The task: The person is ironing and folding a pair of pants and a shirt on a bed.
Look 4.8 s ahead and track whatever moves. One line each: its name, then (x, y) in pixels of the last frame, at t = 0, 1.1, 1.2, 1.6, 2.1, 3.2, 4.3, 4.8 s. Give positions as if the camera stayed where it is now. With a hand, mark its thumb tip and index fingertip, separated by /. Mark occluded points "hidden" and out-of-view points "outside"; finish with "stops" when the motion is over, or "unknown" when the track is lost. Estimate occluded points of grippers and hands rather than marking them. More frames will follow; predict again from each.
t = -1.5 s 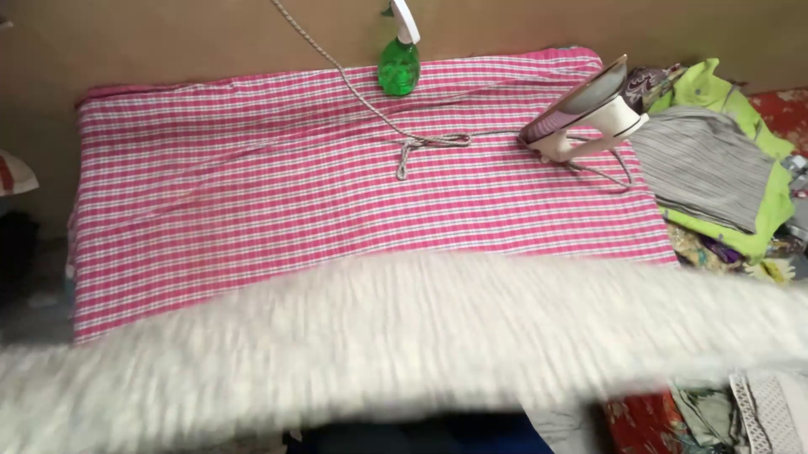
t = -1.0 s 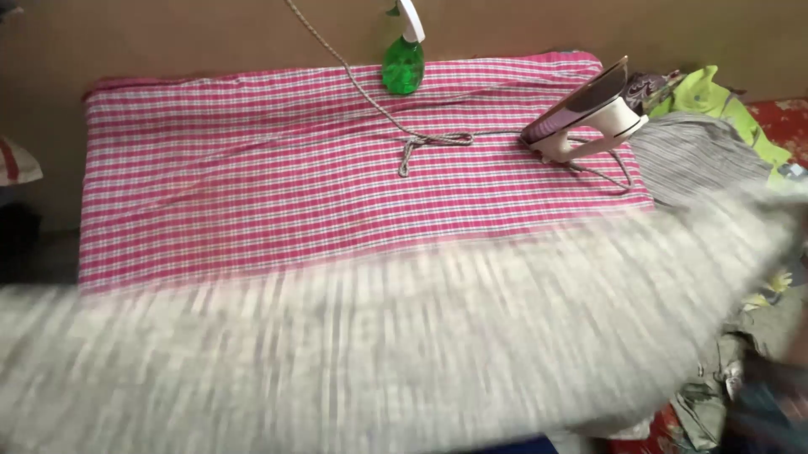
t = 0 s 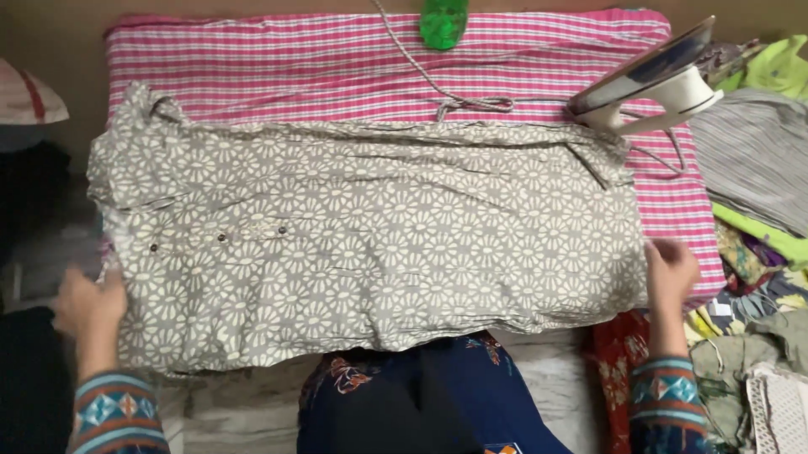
grey floral patterned shirt: (372, 240) (372, 240) (372, 239) (369, 239) (369, 239) (371, 237) (354, 245) (347, 243)
white corded clothes iron: (646, 88) (646, 88) (646, 88) (661, 93) (654, 55) (642, 26) stops
left hand: (117, 270)/(79, 272) (118, 334)/(97, 342) (114, 330)/(78, 329) (364, 202)/(358, 186) (496, 152)/(493, 133) (440, 142)/(444, 127) (368, 139)/(367, 117) (370, 126)/(356, 80)
right hand: (642, 242)/(653, 241) (646, 260)/(670, 265) (648, 248)/(674, 245) (672, 118)/(671, 106) (674, 83)/(658, 73) (596, 163)/(605, 153) (620, 118)/(631, 118) (610, 115)/(638, 102)

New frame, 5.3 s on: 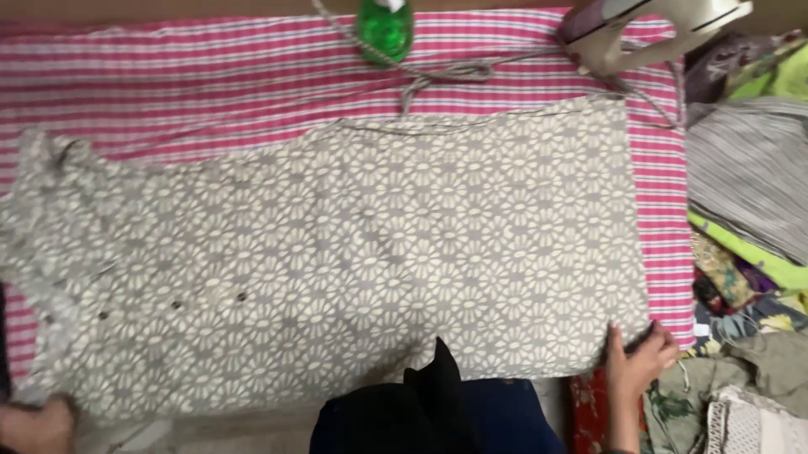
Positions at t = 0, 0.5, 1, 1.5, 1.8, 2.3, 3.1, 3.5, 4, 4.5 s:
grey floral patterned shirt: (328, 265) (340, 263) (324, 268) (321, 278) (317, 286) (315, 266) stops
green spray bottle: (384, 28) (384, 28) (384, 28) (384, 28) (384, 28) (366, 25) (572, 370) (614, 352) (454, 325) (342, 276)
left hand: (44, 393)/(6, 396) (58, 394)/(34, 406) (51, 406)/(24, 410) (48, 408)/(21, 414) (57, 414)/(29, 420) (58, 405)/(15, 414) (365, 129)/(368, 113) (356, 124)/(350, 104) (137, 243)/(128, 230) (86, 311)/(77, 300)
right hand: (614, 325)/(654, 325) (647, 292)/(657, 304) (646, 241)/(664, 245) (589, 127)/(610, 127) (545, 168)/(577, 155) (342, 5)/outside (553, 339)/(543, 307) (607, 313)/(603, 289) (417, 317)/(404, 298) (277, 282)/(267, 277)

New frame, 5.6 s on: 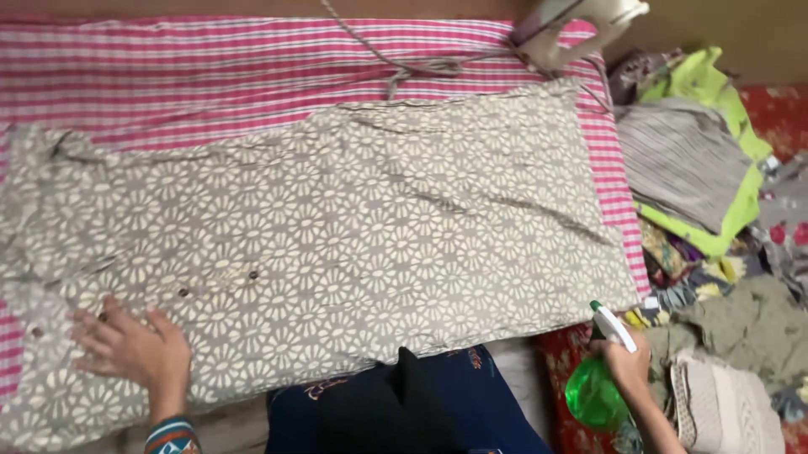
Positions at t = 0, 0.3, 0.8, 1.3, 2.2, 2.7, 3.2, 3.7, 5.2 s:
white corded clothes iron: (568, 28) (568, 28) (568, 28) (568, 28) (568, 28) (568, 28) (586, 29) (585, 119) (458, 116)
green spray bottle: (598, 386) (582, 363) (463, 273) (343, 175) (187, 51) stops
left hand: (152, 310)/(105, 300) (154, 310)/(107, 300) (146, 310)/(100, 301) (144, 301)/(98, 291) (149, 303)/(99, 293) (245, 203)/(234, 183) (338, 141)/(324, 123) (340, 140)/(325, 131) (334, 119)/(327, 112)
right hand: (595, 345)/(596, 331) (590, 331)/(584, 310) (435, 257)/(431, 245) (297, 192)/(286, 185) (348, 132)/(349, 122) (453, 143)/(476, 109) (585, 42)/(599, 32) (592, 119)/(605, 94) (443, 128)/(458, 101)

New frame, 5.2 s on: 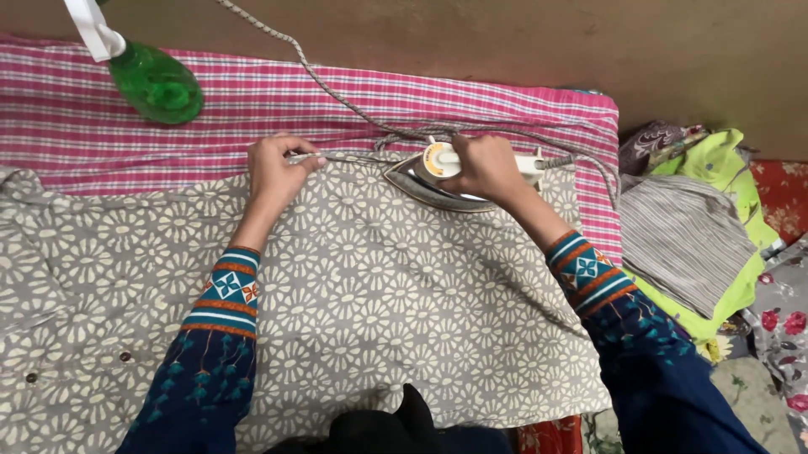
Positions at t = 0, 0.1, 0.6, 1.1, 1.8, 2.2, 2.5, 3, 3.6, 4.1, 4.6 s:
white corded clothes iron: (457, 177) (452, 176) (423, 165) (382, 151) (520, 173) (562, 189) (571, 237) (596, 181) (593, 220) (590, 195) (668, 266)
left hand: (322, 160)/(314, 152) (321, 160)/(313, 152) (321, 162)/(311, 153) (281, 156)/(276, 149) (316, 162)/(304, 149) (353, 160)/(347, 159) (352, 152)/(346, 153) (351, 151)/(342, 149) (358, 164)/(350, 152) (357, 159)/(354, 135) (518, 178)/(522, 161)
right hand: (440, 183)/(460, 157) (435, 182)/(455, 156) (404, 171)/(426, 142) (365, 160)/(382, 128) (511, 185)/(533, 152) (551, 185)/(575, 167) (557, 247)/(583, 227) (583, 162)/(620, 163) (568, 222)/(603, 199) (571, 192)/(596, 174) (645, 286)/(668, 261)

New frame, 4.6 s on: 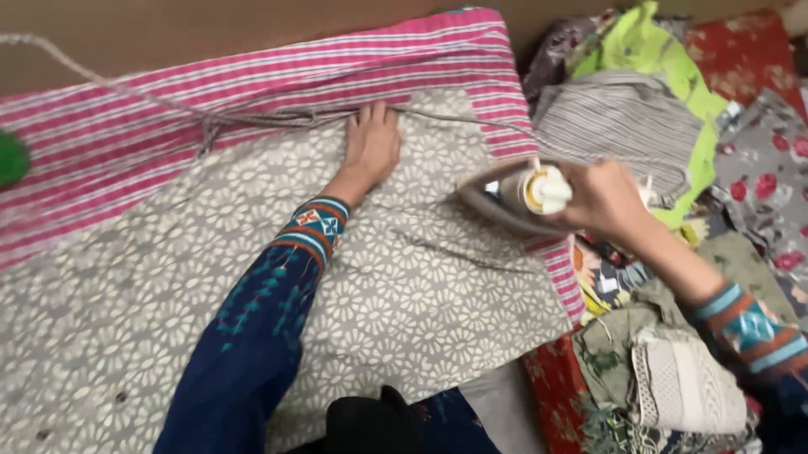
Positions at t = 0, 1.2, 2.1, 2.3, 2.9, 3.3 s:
grey floral patterned shirt: (303, 309) (303, 309) (327, 294) (327, 286) (249, 335) (228, 339)
white corded clothes iron: (537, 198) (495, 332) (452, 157) (455, 176) (444, 277) (377, 167)
left hand: (394, 137)/(393, 117) (441, 90)/(438, 79) (440, 69)/(437, 58) (438, 63)/(429, 58) (226, 189)/(207, 163) (190, 158)/(187, 151)
right hand: (535, 219)/(553, 184) (479, 359)/(496, 336) (415, 140)/(447, 109) (419, 163)/(443, 138) (436, 302)/(417, 259) (333, 152)/(355, 121)

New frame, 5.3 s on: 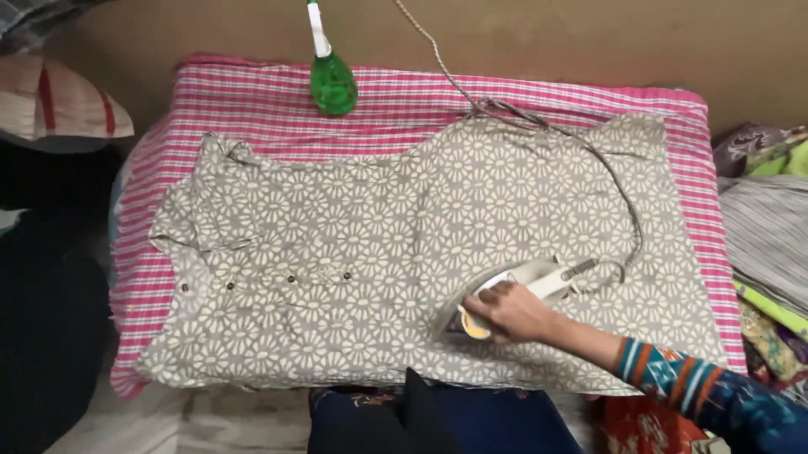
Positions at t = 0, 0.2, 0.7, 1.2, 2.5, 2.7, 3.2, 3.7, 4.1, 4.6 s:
grey floral patterned shirt: (410, 265) (410, 265) (410, 265) (410, 265) (409, 264) (402, 264) (400, 264) (398, 271) (389, 268) (366, 253)
white corded clothes iron: (502, 300) (480, 253) (465, 162) (469, 161) (407, 241) (395, 229) (374, 213) (317, 199) (297, 226) (233, 184)
left hand: (86, 453)/(134, 396) (139, 316)/(163, 291) (215, 288)/(179, 285) (222, 276)/(183, 268) (206, 142)/(198, 141) (208, 81)/(191, 60) (198, 194)/(187, 191) (182, 200)/(178, 201) (178, 193)/(168, 195) (131, 188)/(131, 194)
right hand: (492, 329)/(469, 300) (456, 264)/(456, 239) (430, 152)/(445, 118) (431, 153)/(443, 119) (391, 264)/(380, 226) (367, 244)/(368, 205) (341, 206)/(352, 174) (275, 184)/(295, 151) (275, 246)/(269, 209) (186, 174)/(191, 144)

